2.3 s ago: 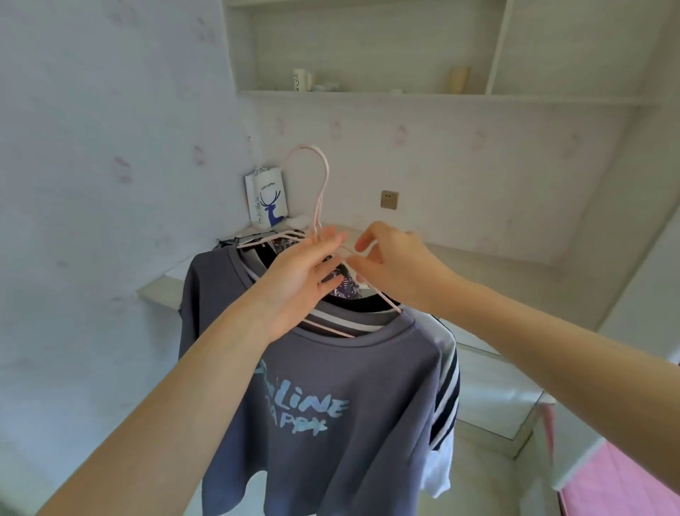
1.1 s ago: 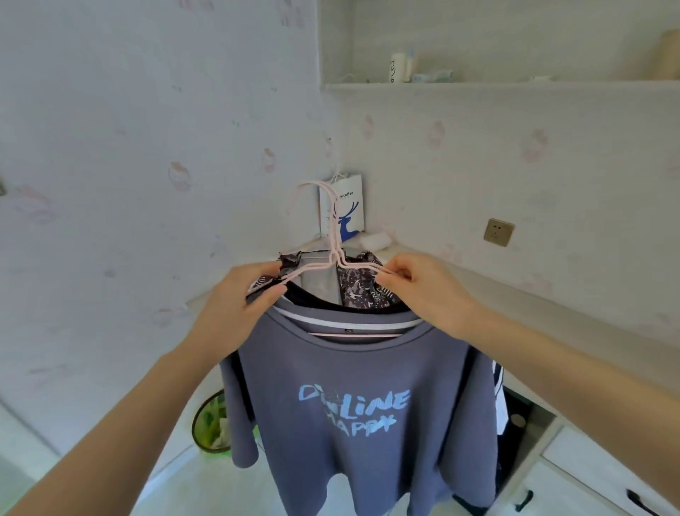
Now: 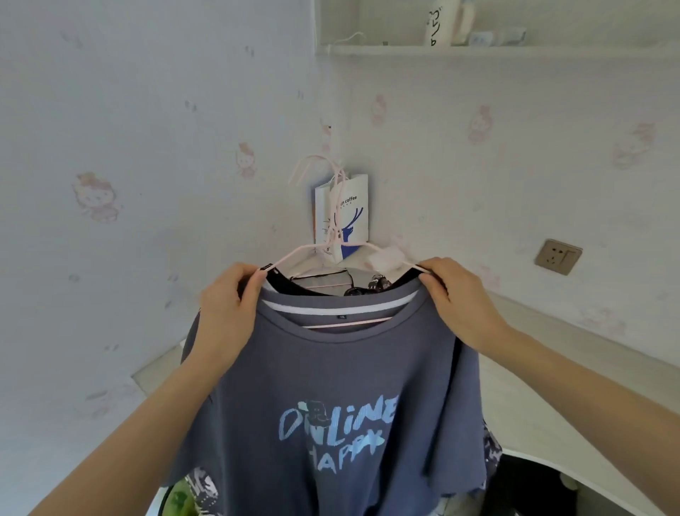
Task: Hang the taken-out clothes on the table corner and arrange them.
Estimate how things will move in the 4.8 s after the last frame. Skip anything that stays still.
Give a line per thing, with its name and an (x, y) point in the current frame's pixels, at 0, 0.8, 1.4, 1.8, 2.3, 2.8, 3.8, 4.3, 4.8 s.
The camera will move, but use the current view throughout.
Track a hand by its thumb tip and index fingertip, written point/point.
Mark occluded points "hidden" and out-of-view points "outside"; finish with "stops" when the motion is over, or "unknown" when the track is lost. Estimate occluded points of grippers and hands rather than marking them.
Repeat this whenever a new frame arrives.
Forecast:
bunch of T-shirts on pink hangers, grey printed one in front: (335, 404) (346, 331) (336, 347) (337, 348) (336, 352) (337, 358) (330, 379) stops
left hand: (257, 270)/(266, 275) (292, 243)/(281, 265) (268, 276)/(271, 276) (273, 276)/(275, 277) (278, 286)/(276, 282) (310, 301)/(302, 291) (322, 421)/(325, 394) (379, 462)/(382, 448) outside
right hand: (424, 273)/(413, 271) (384, 232)/(383, 237) (361, 257)/(361, 262) (358, 260)/(358, 264) (359, 271)/(360, 263) (364, 287)/(367, 277) (371, 444)/(384, 419) outside outside

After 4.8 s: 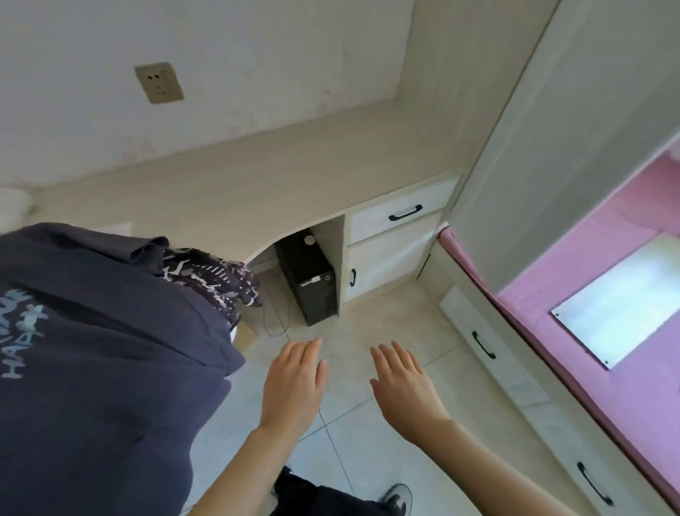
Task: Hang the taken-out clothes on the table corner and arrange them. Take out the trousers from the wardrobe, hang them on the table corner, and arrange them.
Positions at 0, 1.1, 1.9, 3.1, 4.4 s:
left hand: (321, 361)/(317, 346) (593, 340)/(598, 319) (645, 239)/(640, 225) (673, 9)/outside outside
right hand: (374, 392)/(381, 359) (640, 376)/(659, 356) outside outside outside

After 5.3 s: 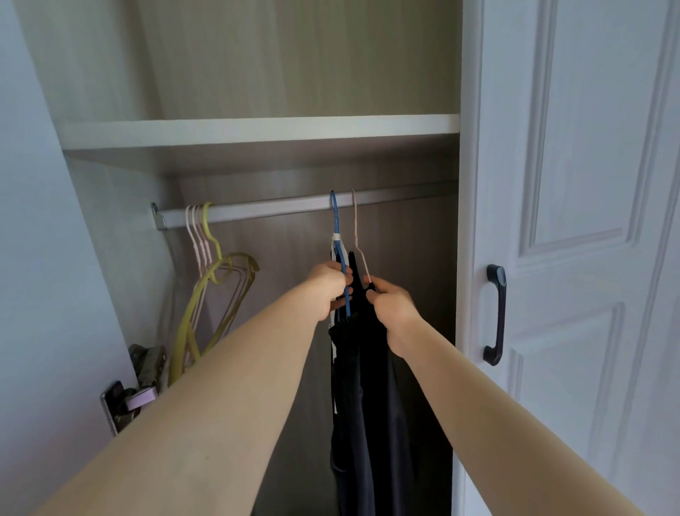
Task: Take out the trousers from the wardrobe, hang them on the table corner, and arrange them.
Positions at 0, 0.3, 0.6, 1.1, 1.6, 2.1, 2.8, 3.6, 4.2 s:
black drawstring trousers and black top on hangers: (369, 399) (372, 393) (373, 408) (398, 460) outside outside hidden hidden hidden
left hand: (349, 280)/(355, 275) (350, 258)/(353, 250) (362, 278)/(362, 269) (389, 345)/(388, 315) unknown
right hand: (372, 293)/(362, 278) (384, 275)/(367, 268) (391, 304)/(371, 298) (464, 383)/(433, 382) unknown

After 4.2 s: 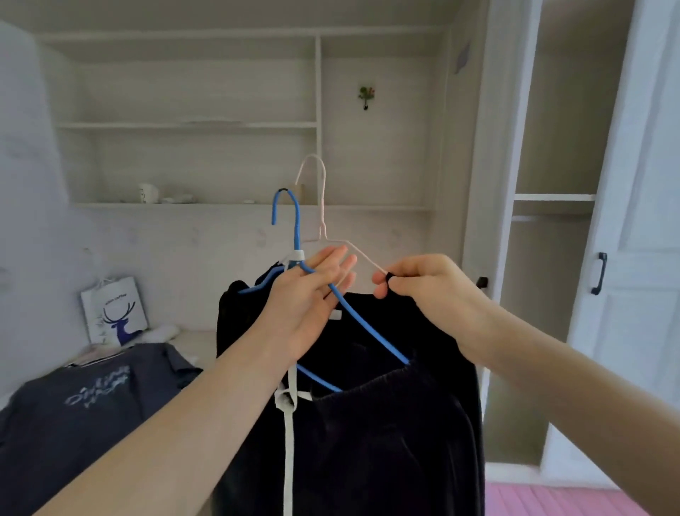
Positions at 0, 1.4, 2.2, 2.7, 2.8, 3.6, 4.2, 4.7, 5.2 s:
black drawstring trousers and black top on hangers: (356, 426) (189, 404) (140, 371) (139, 361) (130, 361) (103, 331) (93, 351) (103, 376) (107, 380)
left hand: (343, 264)/(349, 249) (179, 307)/(178, 314) (78, 332)/(76, 322) (75, 316)/(72, 311) (68, 315)/(64, 314) (36, 275)/(32, 275) (40, 308)/(30, 304) (36, 351)/(32, 357) (42, 344)/(41, 344)
right hand: (395, 283)/(376, 288) (184, 322)/(186, 328) (150, 303)/(149, 305) (165, 295)/(161, 291) (167, 299)/(163, 292) (139, 262)/(136, 262) (122, 290)/(122, 291) (131, 318)/(132, 319) (131, 315)/(131, 316)

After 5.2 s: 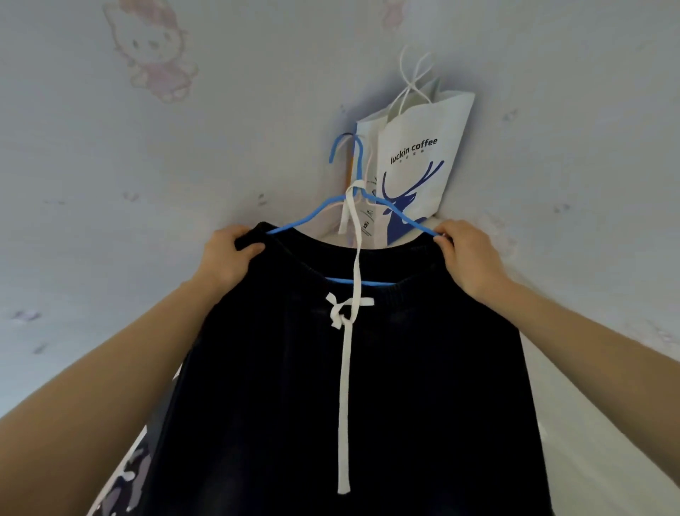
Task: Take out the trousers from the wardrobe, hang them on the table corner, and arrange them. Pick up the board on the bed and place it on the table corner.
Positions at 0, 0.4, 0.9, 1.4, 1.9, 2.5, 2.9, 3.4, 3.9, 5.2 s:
black drawstring trousers and black top on hangers: (351, 388) (351, 382) (357, 387) (359, 390) (351, 409) (341, 508) (341, 508) (341, 508) (341, 508) hidden
left hand: (261, 245)/(260, 241) (268, 268)/(261, 266) (275, 277)/(267, 271) (283, 287)/(269, 268) (297, 314)/(288, 288) outside/(319, 485) outside outside unknown
right hand: (437, 235)/(434, 233) (415, 258)/(414, 260) (415, 267)/(412, 267) (417, 279)/(409, 274) (416, 311)/(422, 291) outside/(415, 486) outside outside unknown

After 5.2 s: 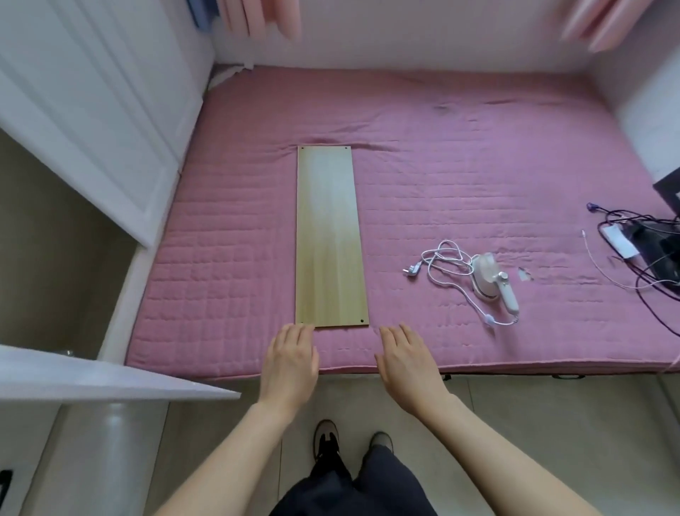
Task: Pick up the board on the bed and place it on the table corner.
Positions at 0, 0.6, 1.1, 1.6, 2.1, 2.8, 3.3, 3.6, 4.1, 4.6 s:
long wooden board: (329, 234) (329, 234) (329, 234) (328, 240) (328, 252) (331, 292) (328, 297) (329, 304) (329, 350) (331, 345)
left hand: (312, 354)/(310, 332) (315, 289)/(307, 281) (308, 292)/(302, 285) (306, 292)/(291, 286) (306, 299)/(290, 291) (303, 372)/(290, 373) (302, 300)/(291, 300) (302, 309)/(289, 307) (295, 361)/(283, 359) (312, 360)/(304, 357)
right hand: (381, 361)/(386, 336) (380, 276)/(381, 266) (368, 271)/(370, 269) (359, 271)/(363, 270) (357, 277)/(360, 281) (364, 339)/(366, 343) (361, 283)/(358, 288) (358, 292)/(361, 296) (366, 342)/(367, 349) (362, 316)/(347, 312)

